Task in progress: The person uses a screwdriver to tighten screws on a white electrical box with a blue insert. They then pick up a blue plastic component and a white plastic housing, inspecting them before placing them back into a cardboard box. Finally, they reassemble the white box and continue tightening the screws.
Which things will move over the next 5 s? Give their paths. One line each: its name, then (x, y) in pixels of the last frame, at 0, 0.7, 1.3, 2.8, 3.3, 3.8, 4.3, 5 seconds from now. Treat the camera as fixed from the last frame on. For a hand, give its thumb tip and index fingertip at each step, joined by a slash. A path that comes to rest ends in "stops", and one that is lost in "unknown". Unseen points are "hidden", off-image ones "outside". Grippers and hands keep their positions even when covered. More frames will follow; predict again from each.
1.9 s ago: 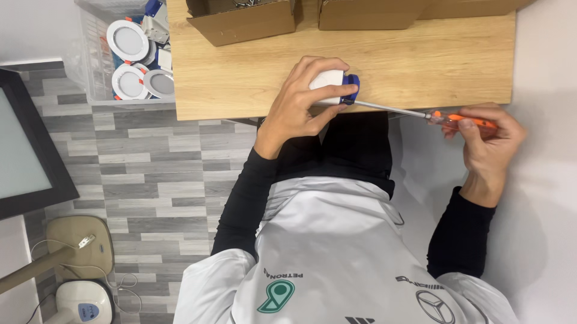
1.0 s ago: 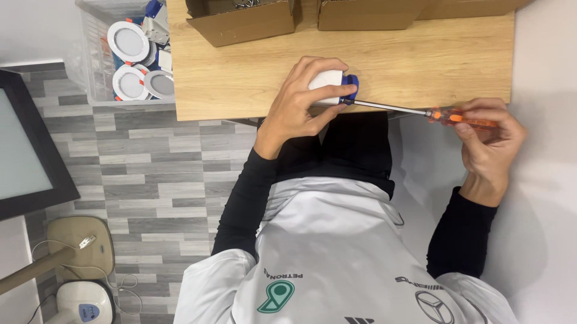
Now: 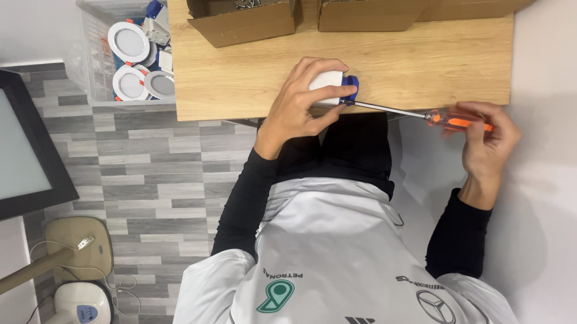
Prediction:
orange-handled screwdriver: (428, 117) (428, 113) (428, 117) (435, 115) (444, 108) (450, 96) (437, 110) (428, 106)
left hand: (344, 103)/(355, 90) (338, 103)/(354, 90) (336, 103)/(353, 90) (317, 69)/(314, 64) (281, 7)/(270, 9) (351, 107)/(339, 72) (349, 107)/(340, 83) (345, 104)/(342, 89)
right hand: (474, 115)/(461, 107) (455, 125)/(468, 124) (463, 123)/(470, 118) (470, 130)/(483, 127) (485, 121)/(492, 119) (483, 120)/(501, 108) (490, 114)/(498, 107) (479, 110)/(485, 105)

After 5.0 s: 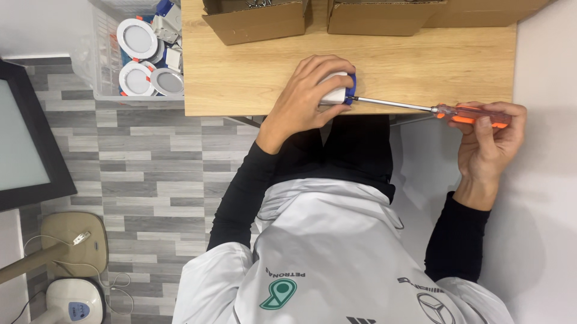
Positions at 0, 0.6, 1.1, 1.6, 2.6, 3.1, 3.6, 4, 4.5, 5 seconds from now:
right hand: (483, 115)/(489, 110) (470, 108)/(467, 113) (457, 125)/(467, 122) (467, 109)/(463, 118) (454, 121)/(461, 117) (464, 111)/(461, 111) (459, 124)/(468, 109) (459, 120)/(468, 112) (463, 111)/(459, 113) (464, 117)/(455, 110)

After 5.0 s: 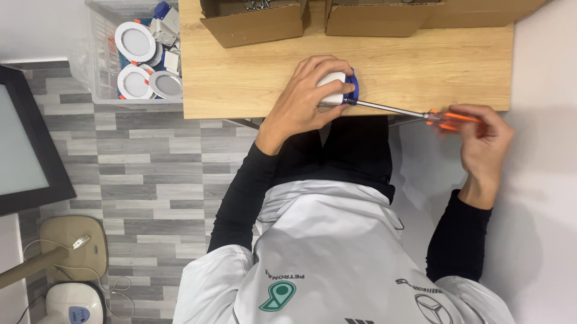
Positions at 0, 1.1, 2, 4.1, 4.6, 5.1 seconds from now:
orange-handled screwdriver: (425, 116) (427, 114) (427, 113) (425, 71) (423, 71) (411, 66)
right hand: (462, 117)/(453, 111) (456, 122)/(465, 118) (458, 118)/(462, 115) (451, 82)/(459, 79) (449, 79)/(456, 77) (434, 76)/(444, 62)

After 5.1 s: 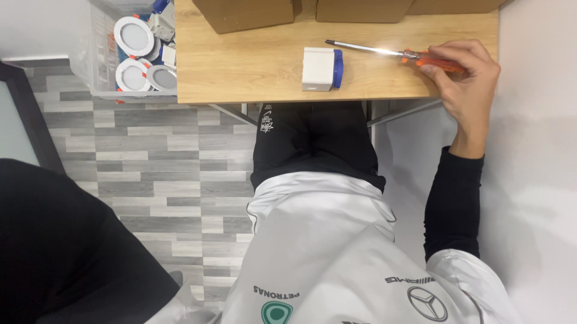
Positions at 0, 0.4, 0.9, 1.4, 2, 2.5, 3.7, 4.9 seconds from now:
blue and black socket insert with hinged lid: (338, 68) (338, 68) (338, 68) (339, 74) (352, 69) (367, 60) (409, 65) outside
left hand: (213, 64)/(201, 57) (204, 83)/(194, 75) (246, 65)/(229, 41) (303, 85)/(295, 65) (329, 85)/(327, 61) (361, 31)/(375, 19) outside outside
right hand: (423, 63)/(432, 48) (412, 55)/(416, 48) (333, 98)/(338, 50) (324, 95)/(328, 51) (342, 85)/(352, 46) (355, 71)/(378, 26) (399, 77)/(435, 37) (379, 52)/(375, 41)

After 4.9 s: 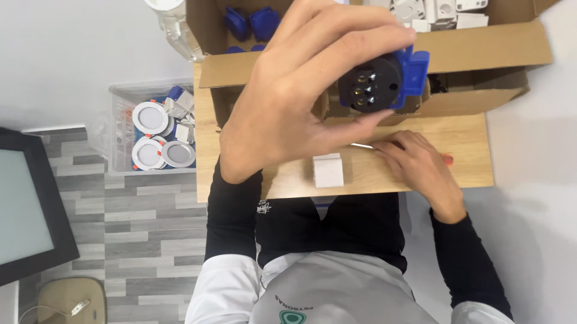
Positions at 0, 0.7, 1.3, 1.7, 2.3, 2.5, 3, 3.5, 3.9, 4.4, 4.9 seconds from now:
orange-handled screwdriver: (392, 151) (470, 74) (421, 67) (431, 61) (426, 47) (429, 49) (430, 58) (424, 39) (409, 44) (438, 47) (415, 70)
blue and black socket insert with hinged lid: (383, 81) (297, 36) (298, 30) (310, 37) (314, 23) (309, 20) (303, 31) (310, 23) (300, 16) (251, 13) (298, 37)
left hand: (392, 85)/(406, 39) (285, 78)/(338, 23) (314, 57)/outside (344, 37)/outside (329, 21)/(339, 0) (316, 4)/outside (329, 15)/(326, 5) (335, 34)/(330, 0) (313, 26)/outside outside (340, 10)/(322, 12)
right hand: (380, 152)/(375, 143) (469, 76)/(461, 70) (426, 49)/(416, 74) (446, 40)/(401, 52) (430, 30)/(399, 41) (440, 32)/(405, 36) (444, 34)/(401, 52) (430, 30)/(384, 44) (422, 20)/(378, 40) (434, 42)/(425, 33) (438, 41)/(383, 62)

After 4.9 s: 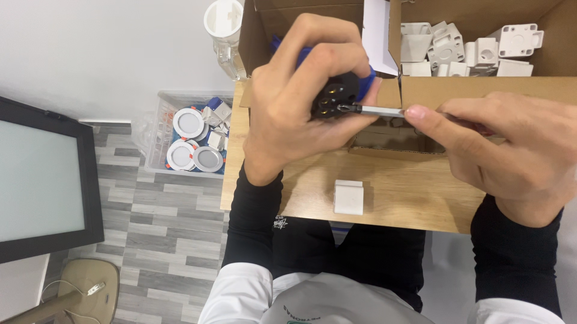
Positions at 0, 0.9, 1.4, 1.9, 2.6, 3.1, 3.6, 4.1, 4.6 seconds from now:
orange-handled screwdriver: (446, 119) (453, 113) (525, 74) (543, 93) (456, 124) (471, 126) (543, 135) (480, 137) (452, 147)
blue and black socket insert with hinged lid: (338, 86) (347, 71) (319, 72) (382, 58) (400, 75) (405, 97) (408, 113) (392, 111) (384, 112)
left hand: (379, 67)/(362, 69) (357, 49)/(373, 53) (375, 67)/(336, 46) (398, 78)/(391, 36) (377, 28)/(442, 31) (389, 48)/(437, 59) (389, 61)/(437, 113) (382, 52)/(432, 92) (379, 57)/(431, 87)
right hand: (472, 95)/(415, 109) (479, 95)/(424, 102) (535, 85)/(541, 56) (482, 79)/(529, 40) (382, 114)/(435, 51) (398, 122)/(433, 69) (515, 150)/(464, 83) (420, 169)/(428, 89) (372, 130)/(423, 97)

